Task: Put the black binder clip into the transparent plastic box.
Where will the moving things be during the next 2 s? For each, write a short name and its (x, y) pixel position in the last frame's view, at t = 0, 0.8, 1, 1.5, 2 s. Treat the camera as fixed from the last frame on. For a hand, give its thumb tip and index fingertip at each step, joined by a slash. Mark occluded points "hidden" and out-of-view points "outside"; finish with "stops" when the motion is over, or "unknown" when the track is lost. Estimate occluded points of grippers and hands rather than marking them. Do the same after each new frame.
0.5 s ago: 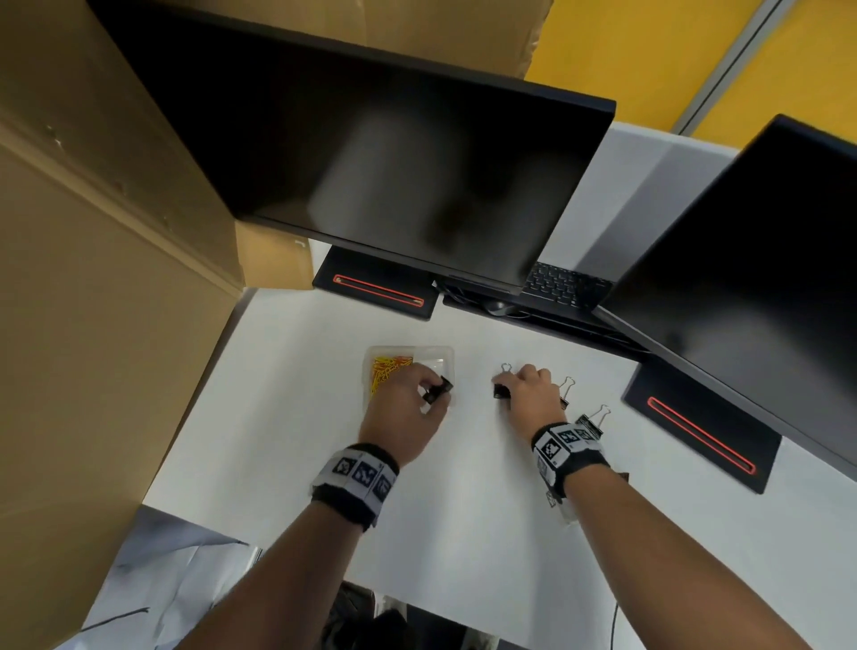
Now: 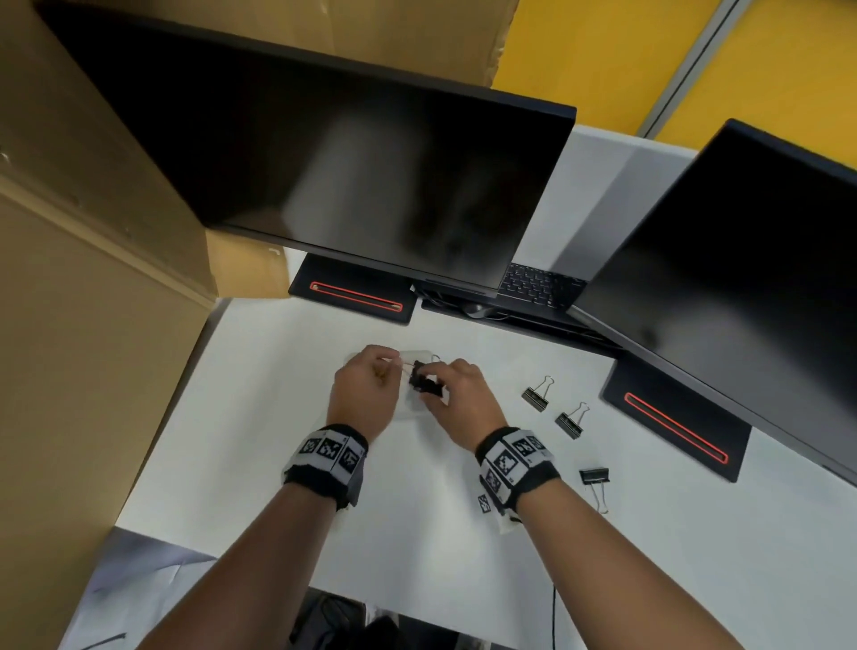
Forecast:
black binder clip: (427, 383) (406, 400) (406, 400) (406, 400) hidden
black binder clip: (536, 397) (544, 401) (535, 407) (514, 417) (420, 377)
black binder clip: (570, 423) (570, 423) (570, 423) (568, 427) (479, 405)
black binder clip: (595, 478) (614, 476) (629, 468) hidden hidden
left hand: (399, 360)/(399, 358) (536, 417)/(551, 391) (528, 417)/(541, 403) (516, 425)/(523, 408) (428, 388)/(427, 367)
right hand: (429, 392)/(422, 372) (589, 475)/(593, 459) (606, 469)/(600, 450) (555, 427)/(572, 418) (483, 405)/(491, 403)

